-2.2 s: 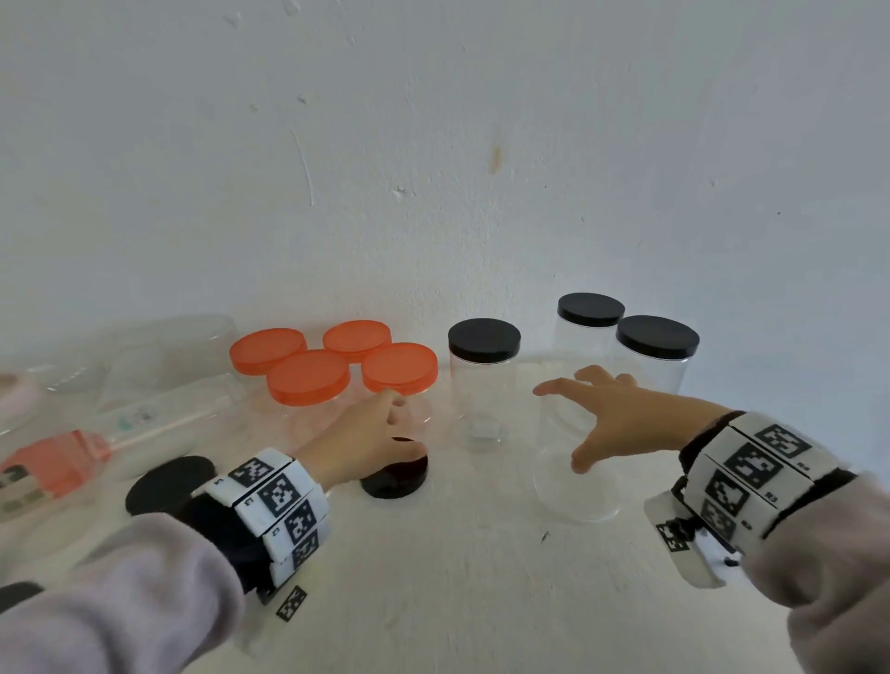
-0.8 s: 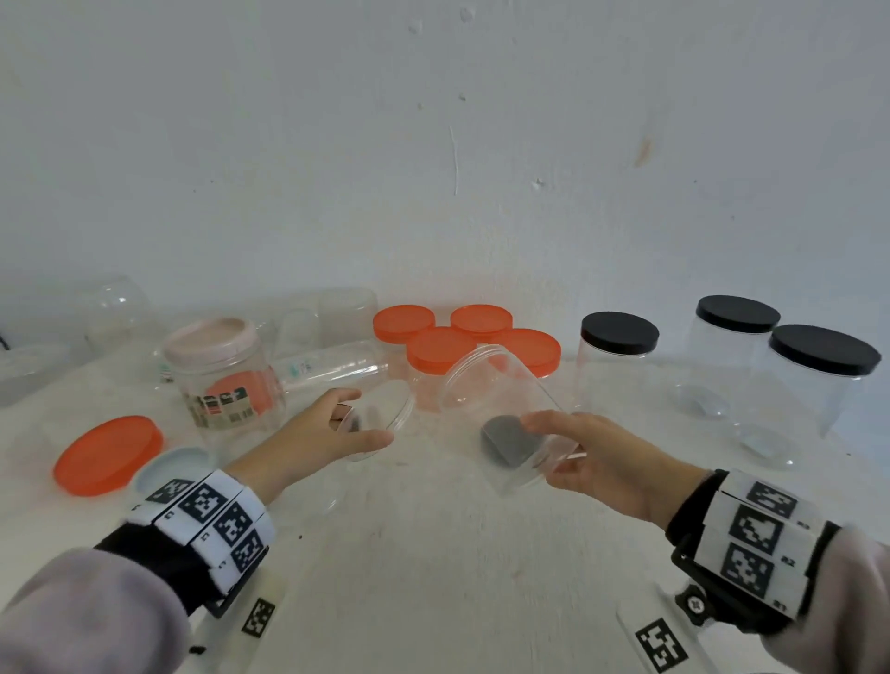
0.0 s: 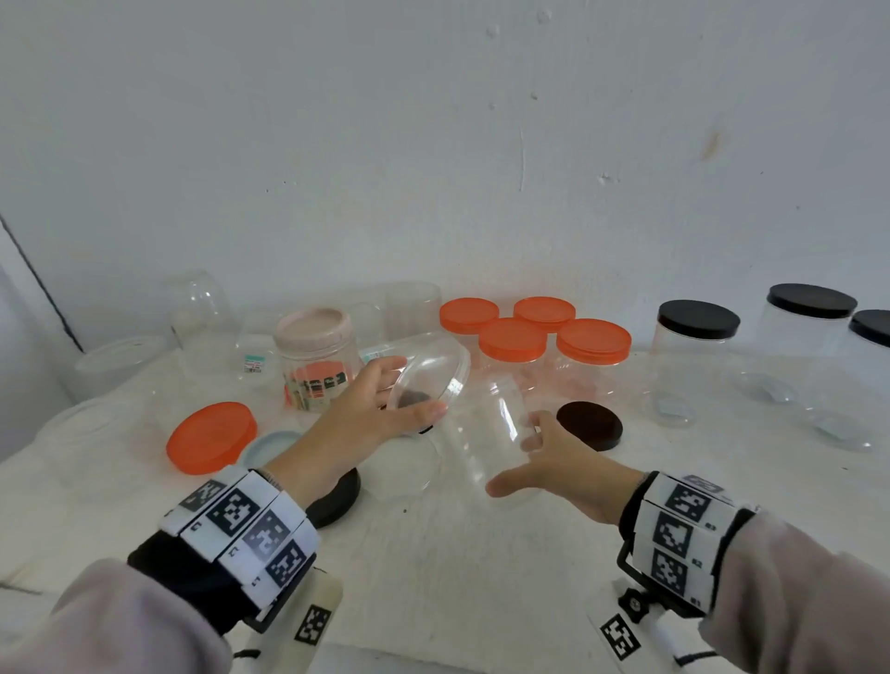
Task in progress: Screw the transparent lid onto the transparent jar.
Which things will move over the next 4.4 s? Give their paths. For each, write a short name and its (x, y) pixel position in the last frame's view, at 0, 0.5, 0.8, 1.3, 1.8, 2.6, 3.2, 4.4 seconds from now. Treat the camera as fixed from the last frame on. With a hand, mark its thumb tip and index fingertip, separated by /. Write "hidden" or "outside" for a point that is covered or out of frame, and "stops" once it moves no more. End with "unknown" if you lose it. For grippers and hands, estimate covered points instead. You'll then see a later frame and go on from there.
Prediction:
clear plastic jar: (489, 432) (484, 461) (477, 459) (479, 461) (464, 469) (471, 473) stops
transparent lid: (430, 381) (454, 398) (474, 411) (479, 416) (468, 416) (476, 421) stops
left hand: (453, 407)/(420, 356) (475, 436)/(440, 361) (495, 445)/(458, 358) (502, 456)/(457, 359) (482, 495)/(472, 399) (486, 490)/(461, 399) (482, 492)/(468, 401) (483, 493)/(470, 401)
right hand: (483, 496)/(512, 424) (473, 507)/(501, 419) (460, 490)/(494, 403) (464, 495)/(492, 409) (460, 450)/(446, 363) (437, 462)/(434, 388) (435, 450)/(453, 382) (451, 472)/(435, 385)

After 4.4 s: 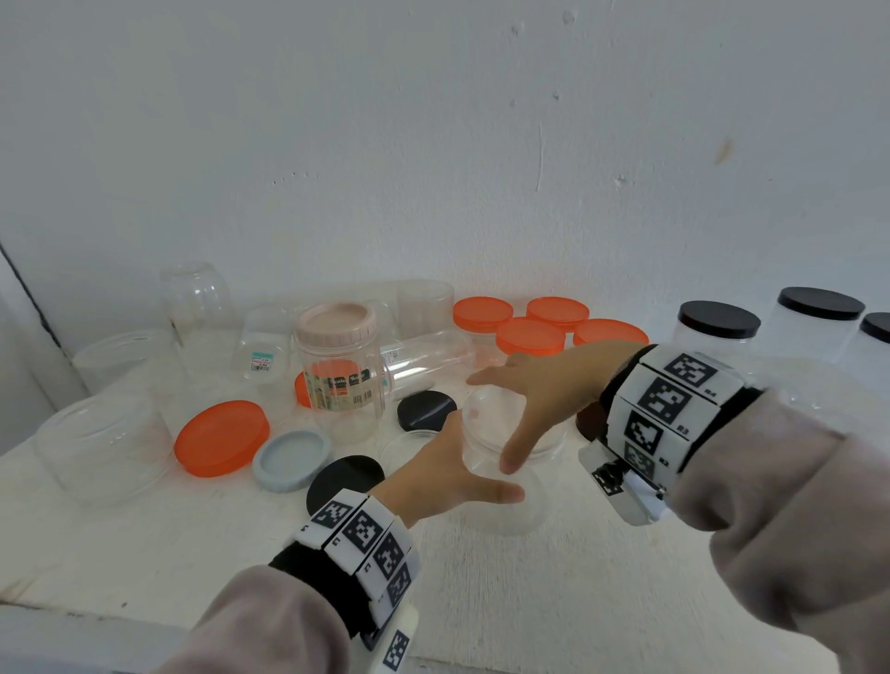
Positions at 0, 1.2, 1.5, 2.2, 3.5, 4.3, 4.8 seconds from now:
clear plastic jar: (508, 472) (508, 476) (509, 471) (462, 398) (464, 323) (467, 338) (467, 338)
transparent lid: (513, 421) (511, 423) (513, 424) (438, 375) (450, 305) (452, 319) (452, 319)
tall clear plastic jar: (428, 361) (428, 361) (428, 361) (418, 358) (544, 302) (574, 381) (587, 384)
black lid: (427, 410) (427, 410) (427, 410) (427, 410) (427, 410) (446, 408) (444, 409)
left hand: (525, 492)/(503, 399) (527, 495)/(495, 402) (528, 493)/(501, 396) (469, 448)/(422, 373) (476, 346)/(424, 323) (464, 400)/(438, 408) (470, 399)/(439, 397)
right hand: (498, 470)/(467, 383) (473, 458)/(481, 384) (479, 424)/(475, 383) (440, 377)/(422, 323) (558, 327)/(571, 284) (597, 409)/(588, 356) (602, 412)/(580, 335)

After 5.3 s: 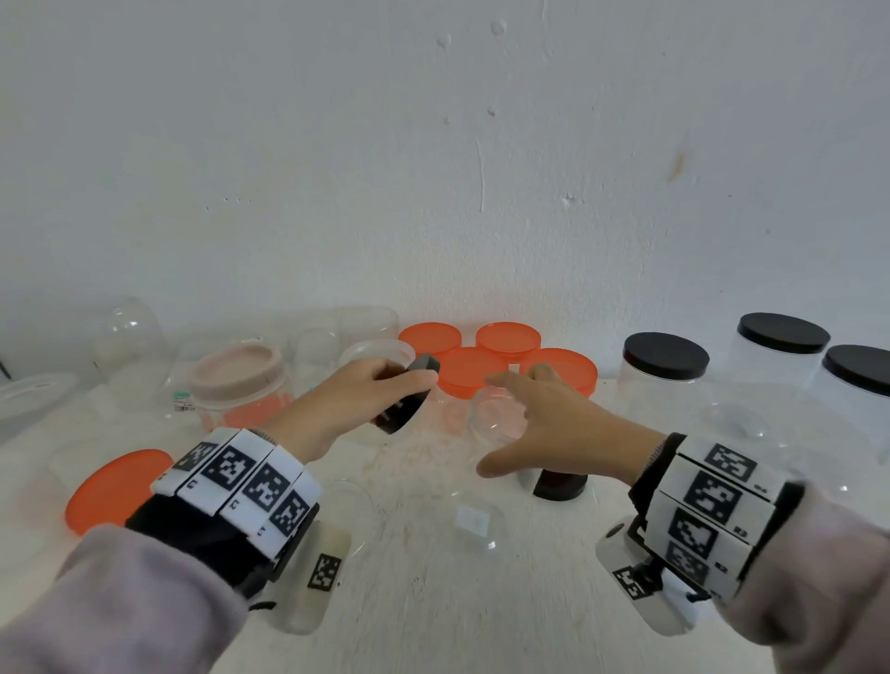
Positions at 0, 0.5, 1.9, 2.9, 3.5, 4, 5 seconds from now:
tall clear plastic jar: (489, 466) (483, 490) (481, 496) stops
black lid: (407, 393) (461, 407) (486, 428) stops
left hand: (441, 369)/(423, 387) (493, 419)/(478, 404) (502, 502)/(479, 416) (499, 504)/(492, 428) (501, 504)/(488, 414) (502, 504)/(485, 416) (506, 506)/(482, 420)
right hand: (474, 474)/(480, 374) (463, 490)/(493, 397) (464, 464)/(429, 390) (514, 470)/(420, 437) (448, 481)/(447, 420) (457, 482)/(449, 421) (485, 476)/(431, 409)

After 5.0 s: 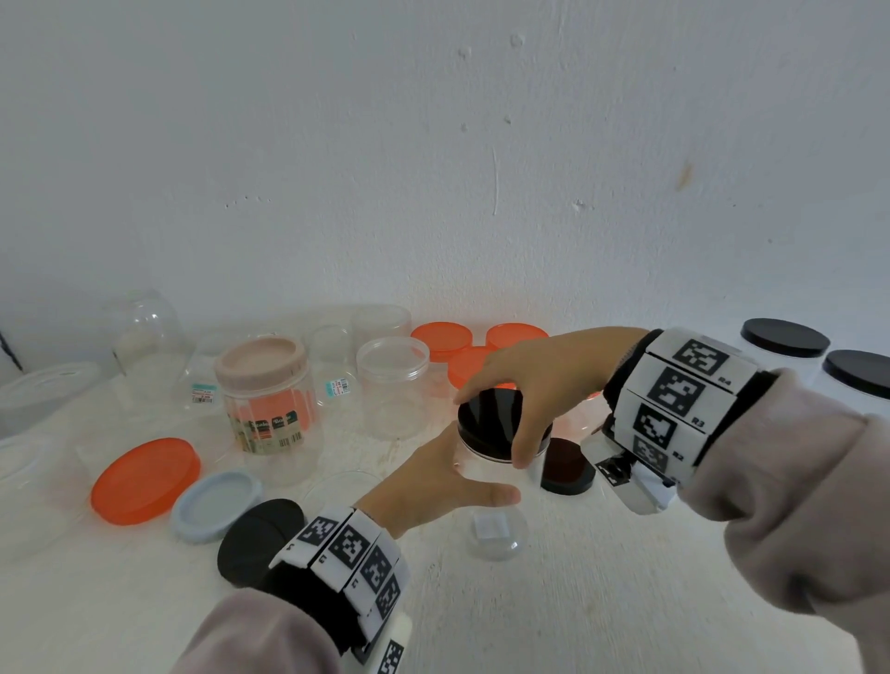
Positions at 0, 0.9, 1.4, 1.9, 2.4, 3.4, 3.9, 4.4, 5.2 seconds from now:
left hand: (523, 494)/(498, 413) (524, 492)/(499, 411) (526, 494)/(497, 414) (527, 495)/(496, 412) (526, 491)/(494, 416) (529, 494)/(498, 413) (529, 496)/(496, 417) (533, 502)/(499, 416) (515, 500)/(482, 437)
right hand: (505, 463)/(451, 401) (472, 452)/(487, 405) (477, 460)/(478, 410) (468, 458)/(462, 404) (459, 450)/(513, 420) (468, 453)/(462, 405) (465, 463)/(468, 413) (482, 466)/(449, 405) (471, 453)/(457, 395)

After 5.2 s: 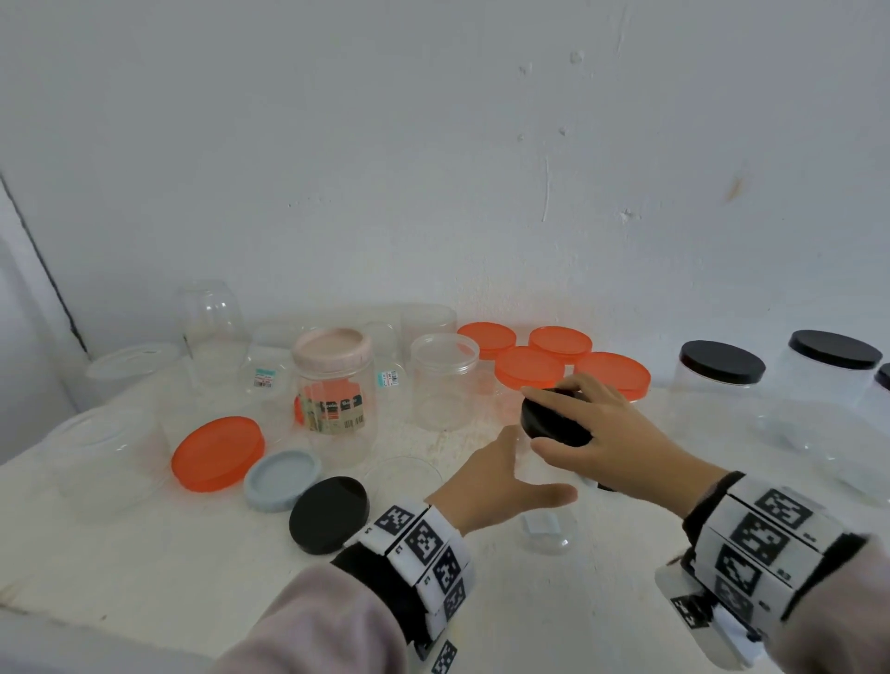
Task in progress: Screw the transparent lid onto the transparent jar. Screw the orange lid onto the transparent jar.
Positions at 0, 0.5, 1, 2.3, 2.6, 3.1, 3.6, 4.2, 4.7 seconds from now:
tall clear plastic jar: (551, 484) (552, 484) (552, 486) (798, 459) hidden hidden hidden hidden hidden
black lid: (559, 417) (567, 419) (571, 423) (806, 388) hidden hidden hidden hidden hidden
wide clear plastic jar: (108, 460) (108, 460) (115, 448) (152, 430) (171, 420) (184, 396) (151, 404) (150, 421) (176, 423)
large orange lid: (218, 453) (218, 453) (218, 453) (218, 453) (218, 453) (218, 453) (205, 451) (230, 463) (236, 395)
left hand: (572, 486)/(535, 428) (344, 427)/(355, 408) (153, 426)/(110, 397) (152, 392)/(102, 385) (134, 372)/(140, 379) (126, 369)/(149, 383) (83, 423)/(118, 385) (87, 444)/(124, 392) (128, 473)/(144, 401)
right hand: (533, 439)/(518, 386) (538, 437)/(538, 390) (544, 454)/(547, 393) (776, 427)/(787, 406) (630, 433)/(647, 385) (261, 465)/(268, 410) (180, 501)/(218, 421) (211, 508)/(249, 431) (221, 448)/(246, 355)

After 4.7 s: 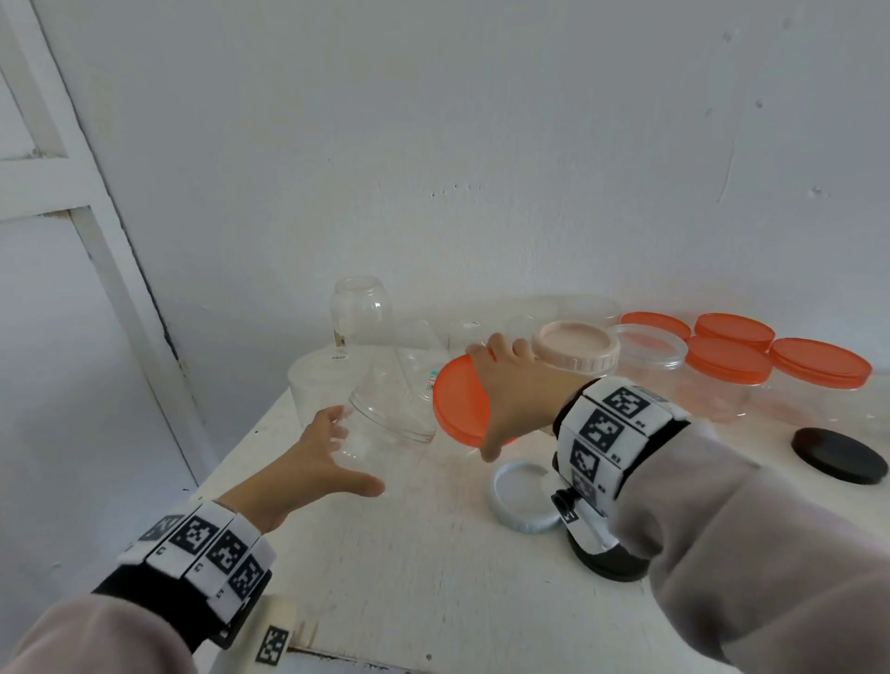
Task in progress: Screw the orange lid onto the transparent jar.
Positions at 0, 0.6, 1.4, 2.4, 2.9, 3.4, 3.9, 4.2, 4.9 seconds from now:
wide clear plastic jar: (384, 434) (427, 480) (438, 494) (442, 500) stops
large orange lid: (473, 400) (449, 426) (442, 452) stops
left hand: (390, 492)/(355, 411) (422, 532)/(399, 428) (432, 517)/(420, 428) stops
right hand: (484, 459)/(470, 356) (409, 471)/(427, 383) (431, 492)/(392, 417) (405, 495)/(411, 412) (409, 497)/(402, 410) (413, 500)/(396, 411) (415, 498)/(397, 415) (394, 478)/(420, 416) (432, 502)/(396, 419)

